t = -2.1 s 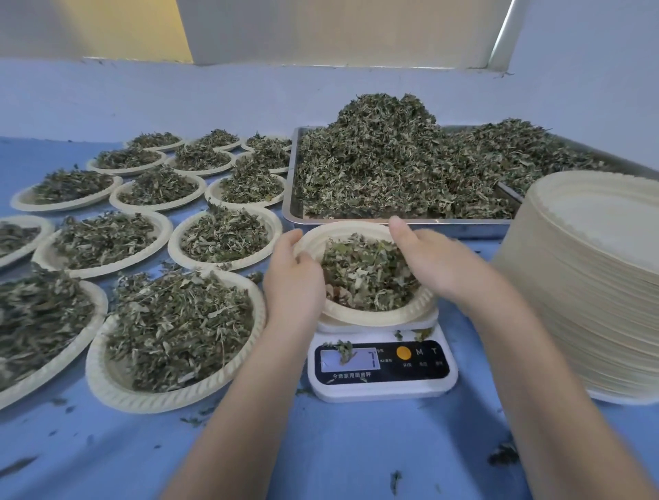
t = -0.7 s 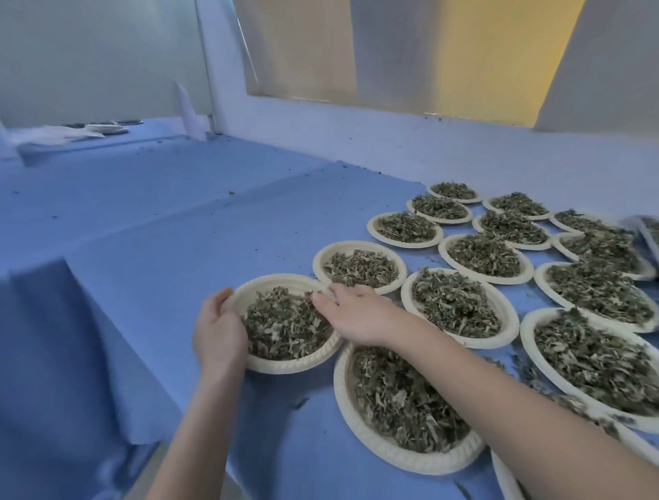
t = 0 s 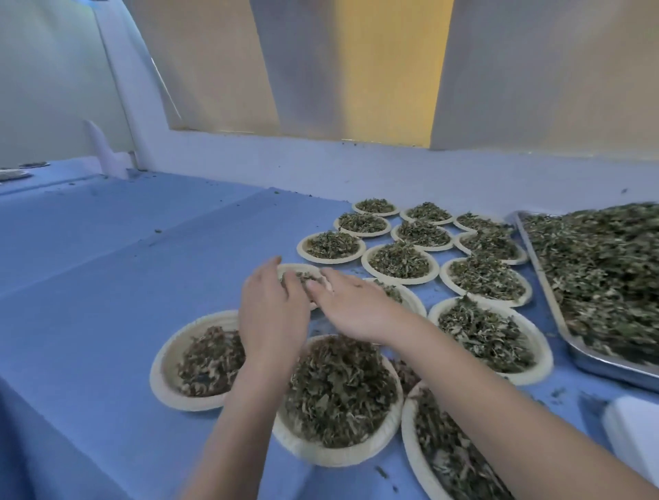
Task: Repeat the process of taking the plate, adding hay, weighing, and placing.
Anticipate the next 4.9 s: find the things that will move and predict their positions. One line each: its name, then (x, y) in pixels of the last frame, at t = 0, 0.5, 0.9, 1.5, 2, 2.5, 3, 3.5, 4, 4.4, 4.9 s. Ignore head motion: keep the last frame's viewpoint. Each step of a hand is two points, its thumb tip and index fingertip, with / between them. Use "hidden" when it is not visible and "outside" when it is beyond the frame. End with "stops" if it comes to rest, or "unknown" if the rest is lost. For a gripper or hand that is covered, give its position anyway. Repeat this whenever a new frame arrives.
handful of dried leaves: hidden hidden hidden hidden hidden hidden hidden hidden hidden (627, 331) (639, 312)
left hand: (281, 270)/(274, 254) outside outside outside outside/(653, 278) (635, 404)/(615, 370) outside/(623, 338) outside/(644, 338) (614, 299)/(620, 270) (605, 304)/(601, 272) outside/(644, 298)
right hand: (307, 277)/(317, 263) outside outside outside outside outside outside outside outside (658, 307)/outside outside

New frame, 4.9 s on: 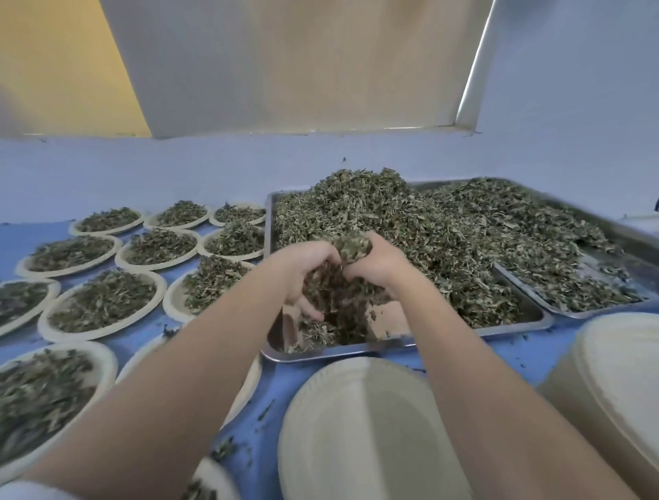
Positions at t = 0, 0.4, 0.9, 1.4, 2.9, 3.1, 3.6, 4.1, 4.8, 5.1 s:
handful of dried leaves: (342, 276) (338, 253) (386, 433) (380, 438) stops
left hand: (337, 268)/(331, 268) (333, 220)/(349, 246) (372, 374)/(362, 344) (354, 384)/(359, 339) (278, 399)/(283, 354) (282, 400)/(285, 353) (298, 402)/(293, 356) (290, 398)/(277, 352) stops
right hand: (342, 275)/(350, 245) (330, 263)/(334, 217) (366, 496)/(376, 338) (416, 366)/(384, 317) (362, 398)/(358, 387) (368, 369)/(349, 390) (374, 314)/(362, 333) (355, 348)/(337, 350) (352, 397)/(345, 385) (349, 375)/(341, 362)

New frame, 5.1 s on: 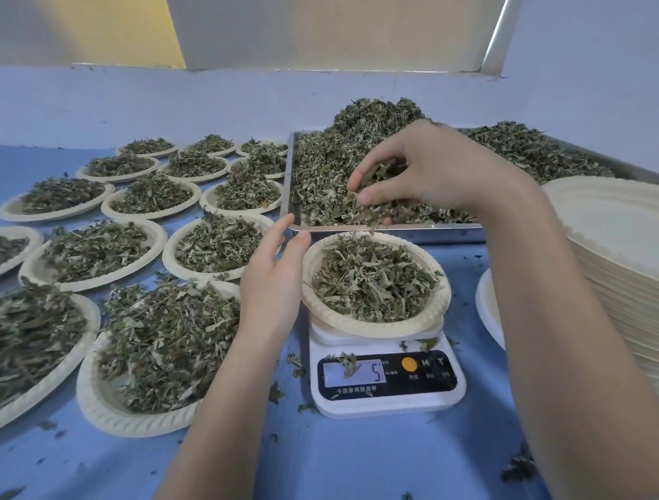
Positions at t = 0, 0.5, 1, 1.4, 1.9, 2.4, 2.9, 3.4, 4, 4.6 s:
right hand: (351, 200)/(346, 190) (348, 200)/(336, 190) (334, 165)/(330, 153) (322, 206)/(331, 192) (361, 264)/(341, 256) (379, 184)/(371, 167) (342, 169)/(350, 148) (332, 253)/(334, 235) (348, 271)/(339, 265) (340, 195)/(336, 191)

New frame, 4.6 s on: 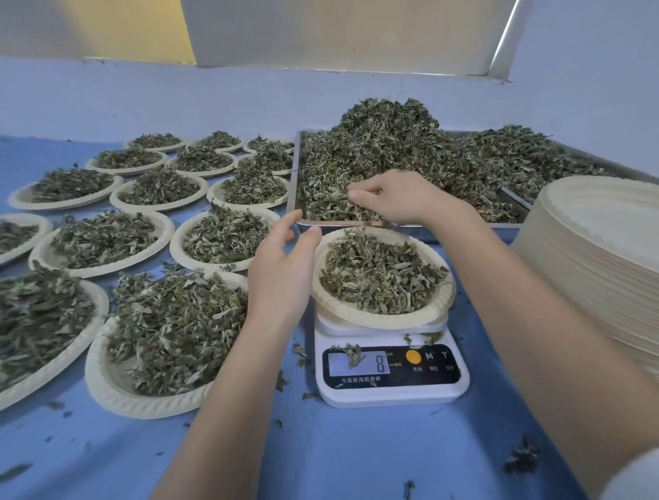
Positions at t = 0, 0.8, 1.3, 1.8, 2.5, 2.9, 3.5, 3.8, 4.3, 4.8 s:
paper plate: (382, 277) (382, 277) (382, 277) (299, 228) outside (7, 138) (87, 141) (92, 144) stops
handful of dried leaves: (380, 272) (380, 272) (380, 272) (293, 224) outside (0, 134) (86, 137) (92, 141) stops
left hand: (314, 221)/(307, 203) (317, 223)/(307, 203) (316, 225)/(306, 205) (226, 235)/(221, 197) outside outside outside outside outside (389, 171)/(410, 177)
right hand: (347, 190)/(343, 186) (390, 224)/(418, 246) (378, 212)/(388, 217) (368, 176)/(374, 200) outside (4, 154)/(17, 154) (55, 141)/(68, 149) (17, 132)/(36, 143) outside (390, 120)/(375, 149)

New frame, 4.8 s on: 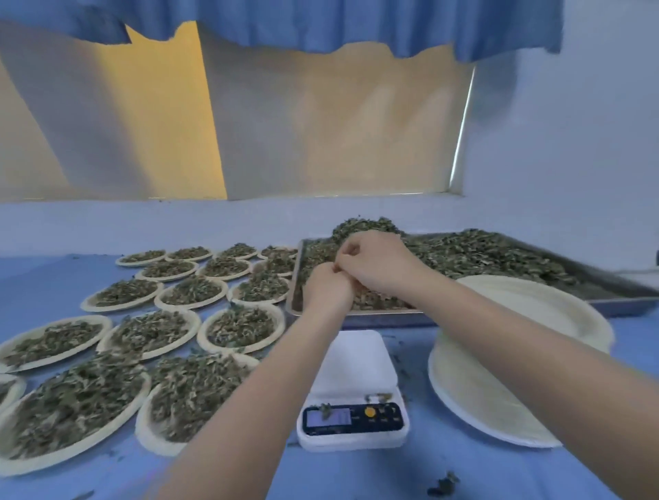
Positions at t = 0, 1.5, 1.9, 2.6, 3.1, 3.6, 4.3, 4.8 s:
paper plate: (530, 314) (489, 281) (346, 295) (348, 350) stops
left hand: (346, 280)/(358, 283) (434, 260)/(436, 249) (305, 269)/(310, 270) (318, 342)/(305, 338) (319, 339)/(285, 332) (316, 338)/(282, 328) (309, 340)/(275, 331) (310, 338)/(277, 327)
right hand: (339, 254)/(334, 269) (456, 248)/(446, 248) (409, 292)/(412, 291) (392, 327)/(403, 310) (399, 323)/(411, 310) (401, 368)/(417, 337) (395, 407)/(412, 329) (393, 386)/(409, 337)

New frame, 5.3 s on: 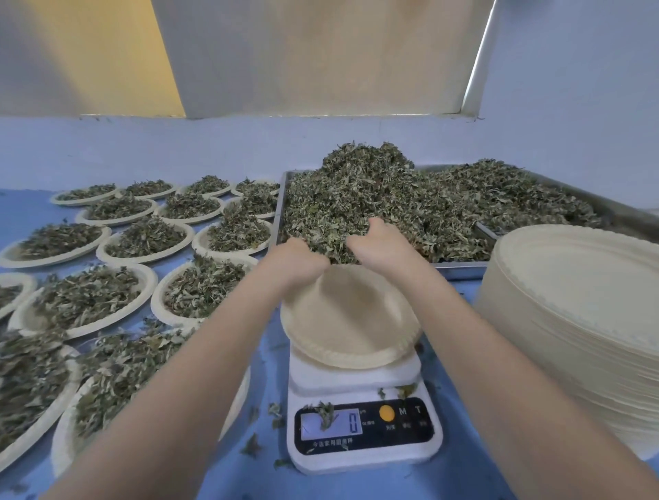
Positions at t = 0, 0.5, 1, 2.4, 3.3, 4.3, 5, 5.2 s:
handful of dried leaves: hidden (327, 257) (319, 244) (351, 313) stops
left hand: (322, 263)/(308, 262) (312, 234)/(313, 246) (312, 243)/(314, 243) (298, 256)/(294, 235) (286, 270)/(274, 254) (282, 273)/(266, 261) (279, 276)/(260, 263) (291, 284)/(271, 267)
right hand: (353, 239)/(368, 225) (311, 241)/(336, 243) (308, 234)/(315, 227) (378, 237)/(372, 216) (345, 214)/(353, 248) (349, 202)/(346, 185) (318, 241)/(330, 242) (338, 255)/(359, 258)

